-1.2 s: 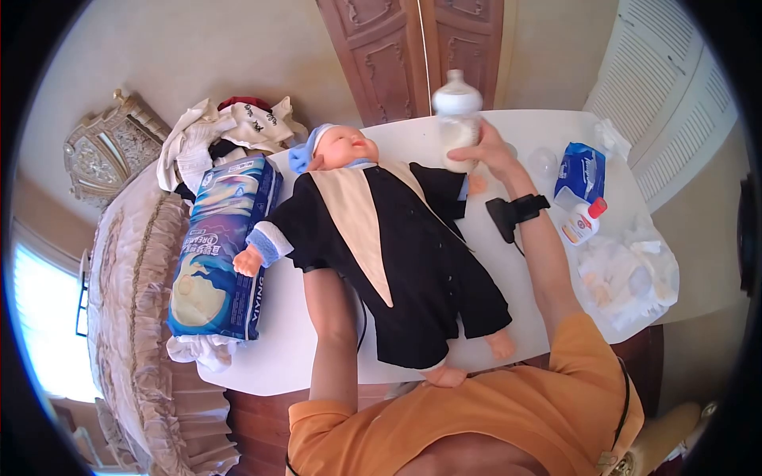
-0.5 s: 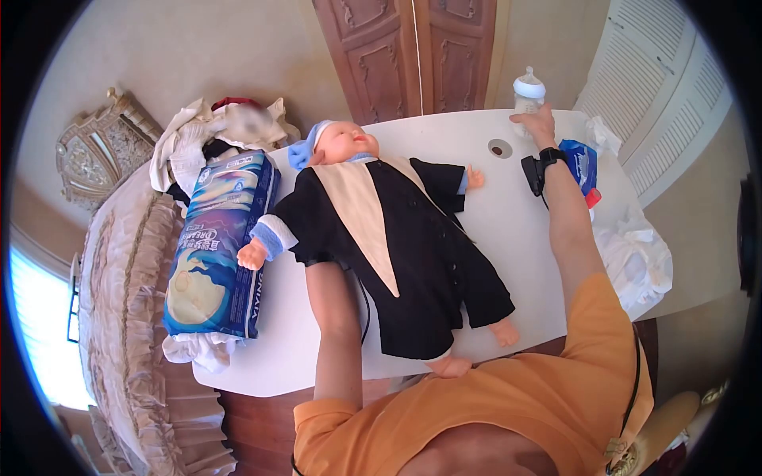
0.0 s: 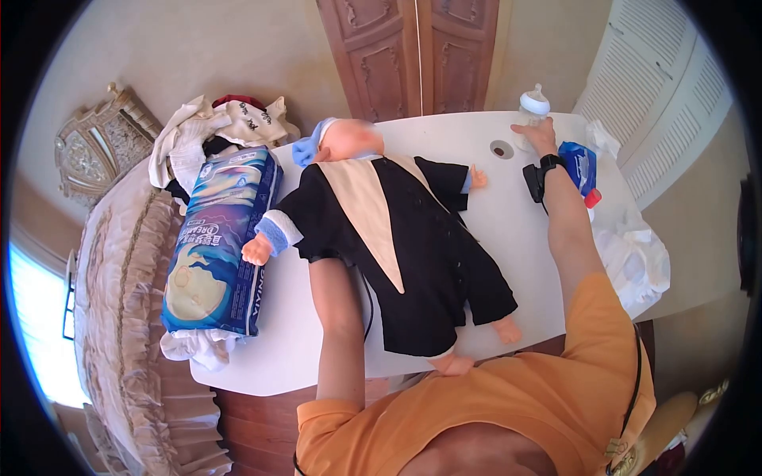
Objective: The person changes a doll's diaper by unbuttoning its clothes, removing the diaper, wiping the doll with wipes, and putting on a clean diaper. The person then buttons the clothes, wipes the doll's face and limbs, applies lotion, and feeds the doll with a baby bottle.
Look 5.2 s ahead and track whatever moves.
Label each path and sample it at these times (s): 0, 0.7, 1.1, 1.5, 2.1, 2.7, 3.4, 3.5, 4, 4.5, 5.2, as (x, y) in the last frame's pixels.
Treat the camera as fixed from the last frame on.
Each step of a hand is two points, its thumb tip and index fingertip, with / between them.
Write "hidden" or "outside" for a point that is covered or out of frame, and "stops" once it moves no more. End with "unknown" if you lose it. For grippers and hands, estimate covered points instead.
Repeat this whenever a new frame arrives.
baby doll in black and cream outfit: (400, 233) (400, 235) (402, 236) (402, 236) (401, 237) (400, 239) (417, 236) stops
clear plastic bottle cap: hidden hidden hidden (549, 86) (553, 86) (538, 104) stops
left hand: (335, 260)/(345, 257) (346, 273)/(349, 266) (347, 272)/(346, 269) (352, 277)/(353, 271) (350, 274)/(350, 262) (354, 272)/(354, 264) (345, 263)/(343, 256) (343, 257)/(341, 249) (343, 238)/(337, 226) (353, 201)/(342, 185) (361, 159)/(351, 140)
right hand: (515, 130)/(541, 120) (519, 152)/(543, 143) (529, 154)/(541, 148) (544, 80)/(564, 81) (548, 82)/(565, 75) (534, 103)/(534, 87) (415, 119)/(419, 119) (402, 107)/(404, 116) (391, 106)/(386, 126) (398, 111)/(393, 120) (394, 114)/(386, 110)

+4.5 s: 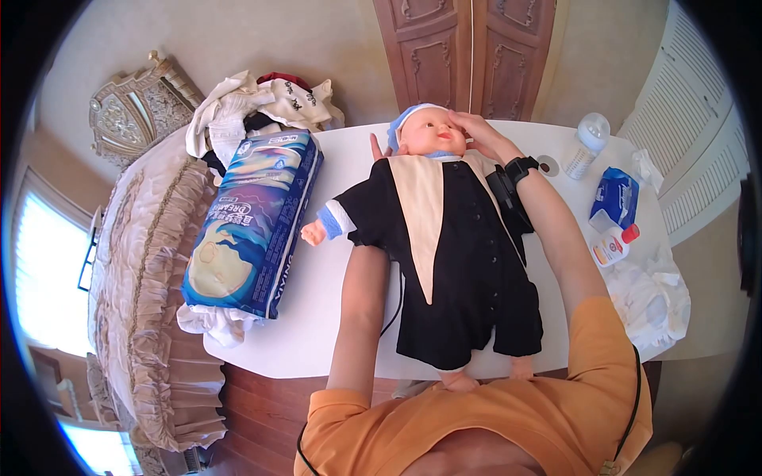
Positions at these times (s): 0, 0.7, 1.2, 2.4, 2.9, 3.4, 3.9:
baby doll in black and cream outfit: (455, 240) (454, 240) (452, 243) (452, 243) (440, 235) (443, 233) (446, 239)
left hand: (393, 197)/(383, 179) (406, 155)/(398, 135) (400, 172)/(400, 154) (396, 153)/(396, 141) (386, 145)/(385, 132) (390, 127)/(382, 112) (392, 166)/(384, 154)
right hand: (449, 112)/(443, 120) (445, 115)/(437, 109) (451, 109)/(443, 107) (457, 142)/(448, 139) (446, 133)/(439, 129) (431, 111)/(428, 100) (466, 149)/(465, 141)

